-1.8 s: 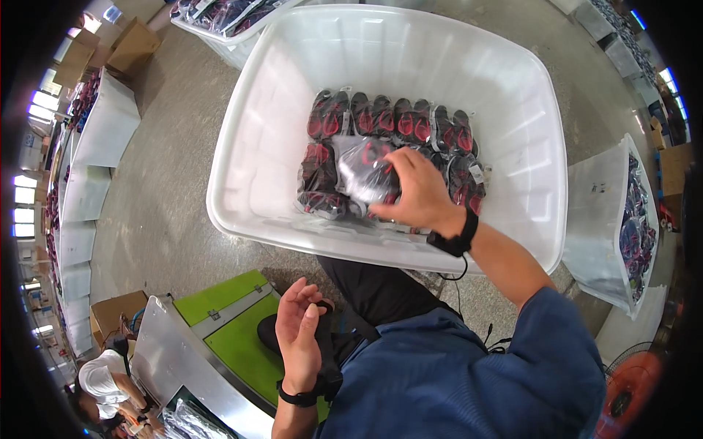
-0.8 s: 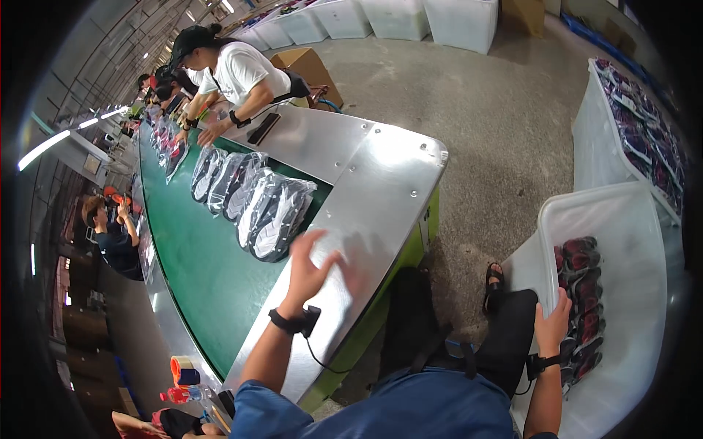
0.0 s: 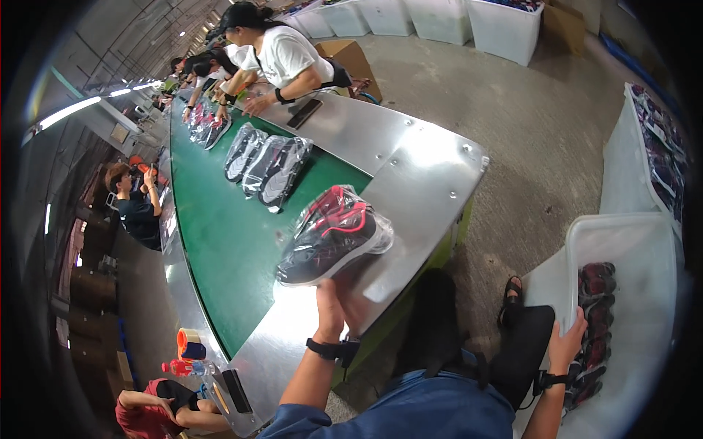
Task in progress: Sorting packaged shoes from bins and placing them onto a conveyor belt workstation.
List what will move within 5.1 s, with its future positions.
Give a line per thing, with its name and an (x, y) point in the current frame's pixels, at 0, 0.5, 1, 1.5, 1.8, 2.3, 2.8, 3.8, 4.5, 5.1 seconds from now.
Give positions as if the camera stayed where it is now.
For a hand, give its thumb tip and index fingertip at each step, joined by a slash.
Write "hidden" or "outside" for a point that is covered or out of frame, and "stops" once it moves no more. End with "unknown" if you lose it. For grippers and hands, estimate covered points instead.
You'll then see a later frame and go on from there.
bagged pair of black and red shoes: (333, 236) (323, 219) (359, 255) (388, 259) (398, 261) (398, 268) (403, 270) (410, 268) (394, 150) (394, 150)
bagged pair of black and red shoes: (277, 170) (277, 170) (277, 170) (277, 170) (277, 170) (277, 170) (277, 170) (277, 170) (292, 183) (308, 197)
left hand: (321, 274)/(324, 259) (290, 243)/(307, 236) (310, 270)/(298, 255) (357, 277)/(346, 249) (361, 281)/(351, 253) (359, 282)/(349, 252) (357, 288)/(352, 260) (367, 278)/(364, 252) (328, 182)/(304, 170) (370, 249)/(334, 227)
right hand: (561, 324)/(581, 307) (557, 326)/(579, 308) (558, 324)/(581, 307) (464, 292)/(473, 269) (432, 292)/(443, 271) (444, 292)/(437, 282) (439, 293)/(434, 266) (466, 271)/(442, 273) (552, 320)/(539, 316) (509, 322)/(507, 314)

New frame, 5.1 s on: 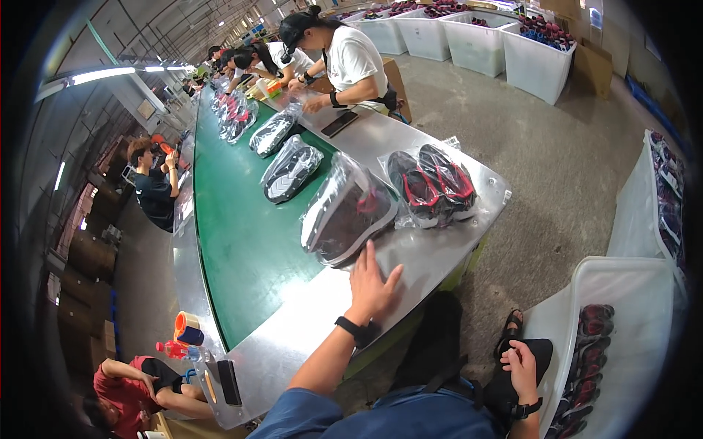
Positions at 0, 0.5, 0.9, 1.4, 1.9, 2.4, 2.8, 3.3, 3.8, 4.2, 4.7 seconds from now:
bagged pair of black and red shoes: (347, 211) (352, 231) (346, 236) (357, 240) (397, 239) stops
bagged pair of black and red shoes: (291, 169) (291, 169) (291, 169) (291, 169) (291, 169) (303, 175) (312, 180) (307, 242) (305, 277) (322, 298) (322, 298)
left hand: (397, 268)/(366, 243) (324, 242)/(348, 250) (307, 249)/(330, 239) (318, 261)/(351, 244) (352, 228)/(358, 250) (310, 189)/(290, 180) (329, 217)/(308, 202) (273, 245)/(298, 235) (259, 278)/(281, 266) (276, 304)/(262, 290) (486, 370)/(494, 333)
right hand: (512, 350)/(510, 344) (505, 359)/(508, 348) (508, 368)/(513, 357) (502, 361)/(508, 348) (494, 365)/(500, 351) (506, 370)/(514, 357) (495, 363)/(501, 352) (494, 367)/(501, 353) (499, 372)/(506, 358) (493, 369)/(499, 354) (505, 394)/(512, 384)

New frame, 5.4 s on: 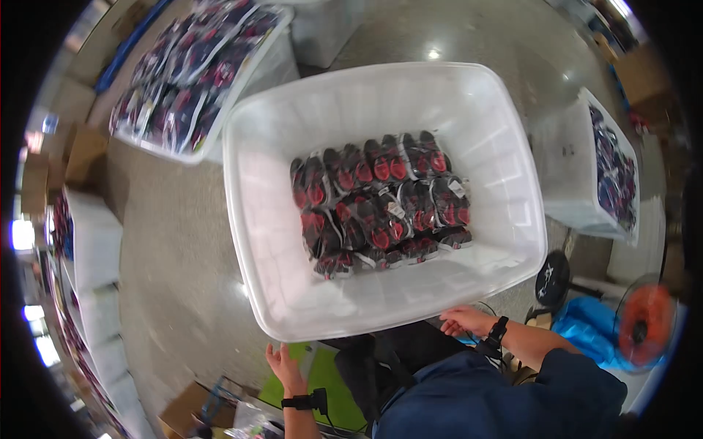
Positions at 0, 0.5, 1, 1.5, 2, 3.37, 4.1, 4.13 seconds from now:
large white plastic bin: (382, 201) (389, 198) (371, 214) (368, 222) (380, 221) (372, 227) (358, 223) (359, 222)
left hand: (284, 343)/(273, 341) (250, 276)/(249, 282) (246, 274)/(242, 282) (239, 275)/(238, 281) (222, 276)/(223, 281) (231, 271)/(230, 279) (239, 276)/(237, 281) (240, 276)/(238, 280)
right hand: (444, 316)/(441, 321) (458, 299)/(447, 303) (474, 301)/(458, 312) (476, 307)/(464, 307) (483, 321)/(472, 314) (411, 213)/(414, 222) (395, 210)/(393, 217) (394, 209)/(393, 217)

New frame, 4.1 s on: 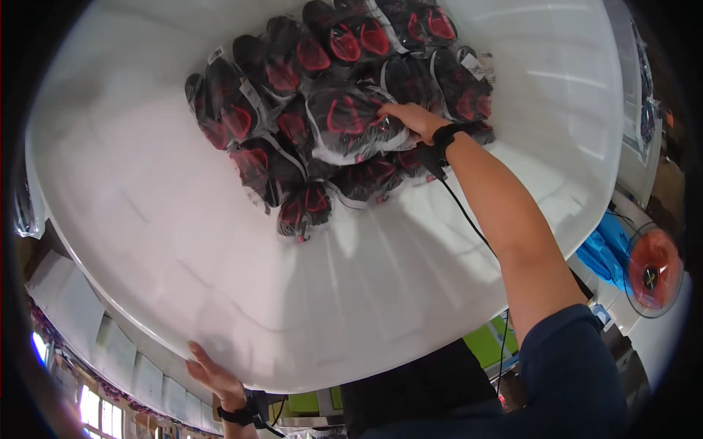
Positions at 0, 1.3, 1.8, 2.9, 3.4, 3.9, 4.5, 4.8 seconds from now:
large white plastic bin: (330, 159) (458, 5) hidden hidden hidden hidden hidden hidden
left hand: (189, 345)/(192, 331) (124, 203)/(166, 205) unknown
right hand: (382, 109)/(381, 120) (561, 177)/(547, 189) (587, 7)/(584, 22) unknown

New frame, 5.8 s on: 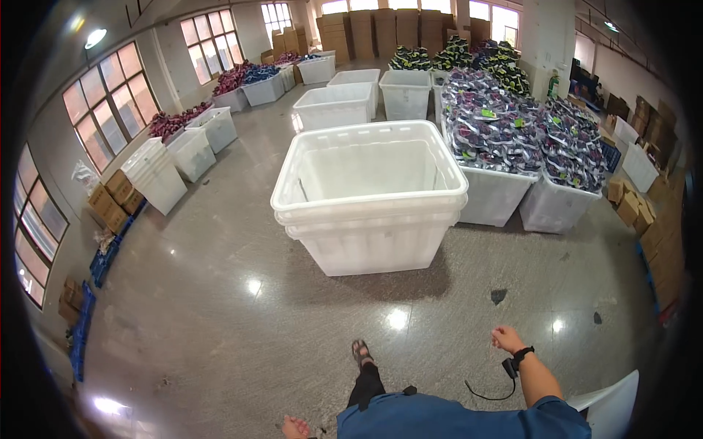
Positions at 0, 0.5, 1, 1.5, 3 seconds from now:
large white plastic bin: (370, 181) (370, 181) (368, 181) (363, 181) (257, 168)
left hand: (290, 415)/(297, 416) (274, 258)/(281, 263) (290, 216)/(297, 227) (288, 216)/(297, 218) (161, 247)/(164, 238)
right hand: (492, 331)/(492, 337) (487, 246)/(489, 252) (456, 174)/(464, 176) (449, 162)/(452, 171) (260, 84)/(254, 94)

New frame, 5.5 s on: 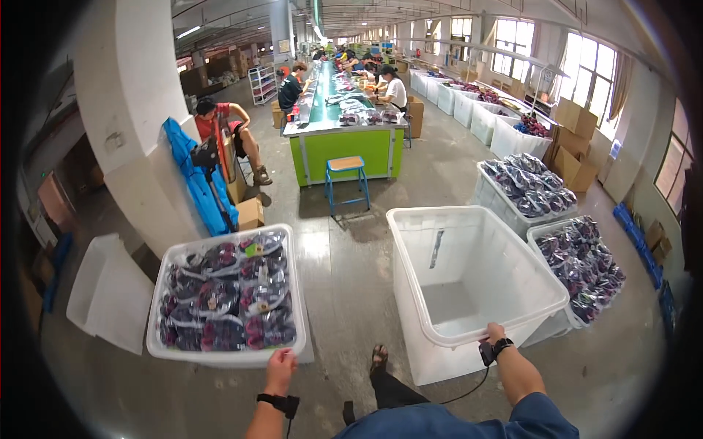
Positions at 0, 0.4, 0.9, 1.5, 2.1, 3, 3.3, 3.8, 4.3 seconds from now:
bagged pair of black and red shoes: (348, 119) (348, 119) (348, 119) (348, 119) (348, 119) (337, 118) (338, 117) (338, 109) (326, 104)
large white plastic bin: (472, 285) (443, 238) (422, 206) (414, 185) (440, 257) stops
bagged pair of black and red shoes: hidden hidden hidden hidden (356, 119) (356, 119) (355, 125) (351, 114) (341, 113)
left hand: (291, 352)/(292, 351) (324, 298)/(320, 297) (305, 223)/(301, 224) (322, 158)/(321, 158) (322, 151)/(319, 155) (332, 135)/(323, 137) (333, 130)/(326, 130) (332, 120)/(330, 125) (313, 122)/(313, 126)
right hand: (478, 328)/(482, 328) (455, 277)/(452, 282) (419, 254)/(418, 260) (385, 198)/(383, 205) (366, 215)/(366, 222) (365, 117)/(366, 120) (360, 123)/(367, 125) (355, 112)/(359, 114) (340, 113)/(336, 112)

